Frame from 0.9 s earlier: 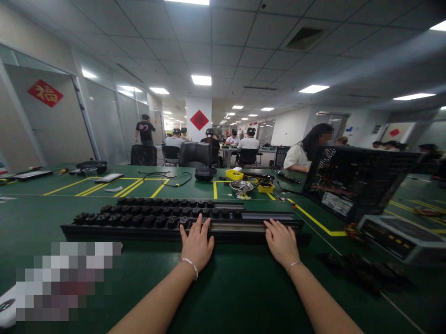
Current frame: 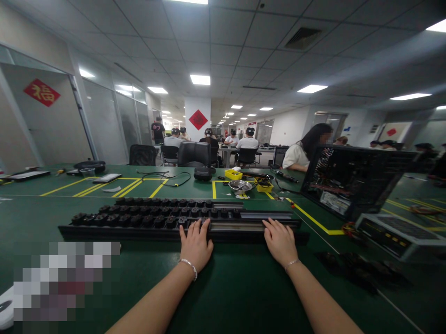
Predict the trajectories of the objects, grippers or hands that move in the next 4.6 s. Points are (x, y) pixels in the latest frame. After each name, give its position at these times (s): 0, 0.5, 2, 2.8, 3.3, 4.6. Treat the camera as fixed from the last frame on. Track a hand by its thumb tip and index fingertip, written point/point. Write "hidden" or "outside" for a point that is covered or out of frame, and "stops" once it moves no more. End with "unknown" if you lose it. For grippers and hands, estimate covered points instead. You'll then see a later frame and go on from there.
small black plastic roller piece: (204, 222) (209, 224) (213, 224) (216, 224) (220, 223) (222, 223)
left hand: (208, 240)/(209, 220) (206, 238)/(204, 222) (206, 241)/(208, 225) (208, 242)/(211, 225) (211, 243)/(215, 226) (210, 245)/(217, 226)
right hand: (266, 229)/(263, 221) (267, 229)/(263, 221) (266, 229)/(263, 222) (267, 229)/(263, 222) (236, 242)/(227, 229) (234, 241)/(225, 230)

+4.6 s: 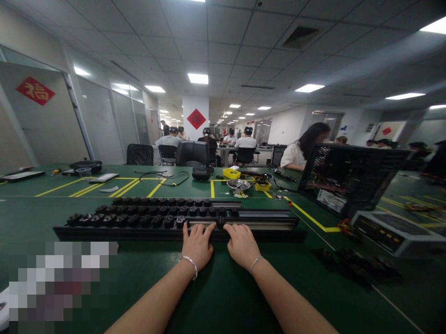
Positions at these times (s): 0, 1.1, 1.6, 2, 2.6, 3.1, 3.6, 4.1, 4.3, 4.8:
small black plastic roller piece: (220, 222) (223, 222) (225, 222) (227, 221) (227, 221) (228, 222) (231, 221) stops
right hand: (232, 239)/(224, 229) (234, 237)/(226, 229) (236, 239)/(227, 229) (237, 238)/(229, 228) (238, 236)/(230, 229) (238, 237)/(232, 230) (239, 237)/(234, 231) (242, 235)/(236, 231) stops

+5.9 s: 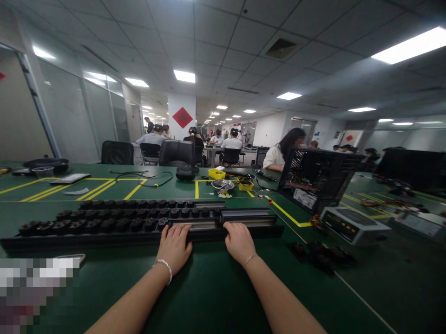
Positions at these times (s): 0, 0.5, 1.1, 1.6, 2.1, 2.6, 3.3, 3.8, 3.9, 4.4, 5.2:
small black plastic roller piece: (220, 220) (223, 221) (225, 222) (227, 221) (228, 222) (230, 222) (231, 222) (232, 222) (232, 222) (236, 220) (239, 220)
right hand: (230, 235)/(223, 230) (234, 234)/(226, 229) (237, 232)/(229, 228) (239, 233)/(231, 228) (239, 233)/(231, 229) (241, 232)/(234, 228) (242, 231)/(234, 228) (243, 230)/(235, 229) (243, 230)/(236, 229) (232, 221)/(237, 213) (236, 222)/(239, 214)

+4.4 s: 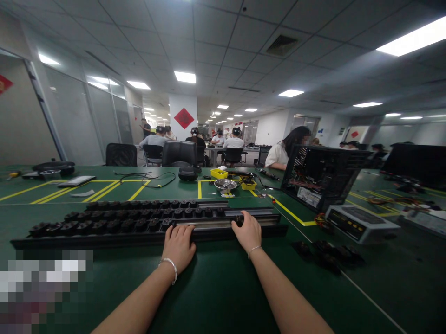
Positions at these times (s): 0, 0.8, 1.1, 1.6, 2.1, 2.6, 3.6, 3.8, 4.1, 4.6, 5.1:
small black plastic roller piece: (239, 220) (242, 220) (242, 220) (245, 220) (246, 219) (248, 219) (250, 219) (251, 219) (253, 219) stops
right hand: (235, 221)/(240, 213) (239, 222)/(242, 214) (241, 222)/(243, 214) (242, 222)/(245, 212) (243, 221)/(247, 212) (246, 222)/(248, 211) (249, 222)/(253, 210) (249, 222)/(254, 211) (251, 222)/(254, 211) stops

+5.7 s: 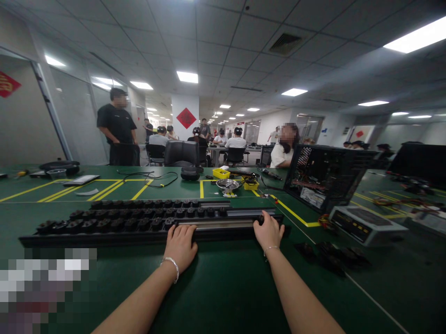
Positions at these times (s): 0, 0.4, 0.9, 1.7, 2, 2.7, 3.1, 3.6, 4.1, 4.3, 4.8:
small black plastic roller piece: (260, 220) (261, 220) (262, 219) (264, 219) (266, 218) (267, 218) (269, 219) (270, 219) (272, 218) stops
right hand: (258, 222)/(262, 212) (259, 222)/(263, 212) (261, 222)/(265, 212) (263, 222)/(267, 212) (264, 221)/(268, 212) (266, 221)/(270, 213) (266, 221)/(271, 211) (266, 220)/(273, 212) (269, 220)/(274, 212) stops

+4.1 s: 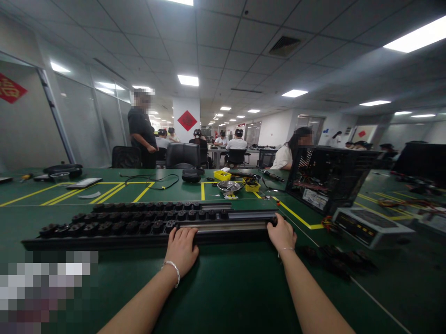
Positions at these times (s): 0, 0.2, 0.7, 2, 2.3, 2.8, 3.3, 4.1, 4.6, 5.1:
small black plastic roller piece: (274, 221) (275, 221) (276, 221) (283, 221) (284, 221) (285, 221) (289, 222) (293, 221) (294, 221) (314, 227)
right hand: (271, 223)/(276, 214) (272, 223)/(275, 216) (274, 223)/(276, 217) (279, 222)/(282, 217) (280, 222)/(283, 217) (281, 222)/(284, 216) (284, 221)/(288, 216) (289, 221)/(293, 217) (289, 221)/(293, 217) (308, 228)/(313, 224)

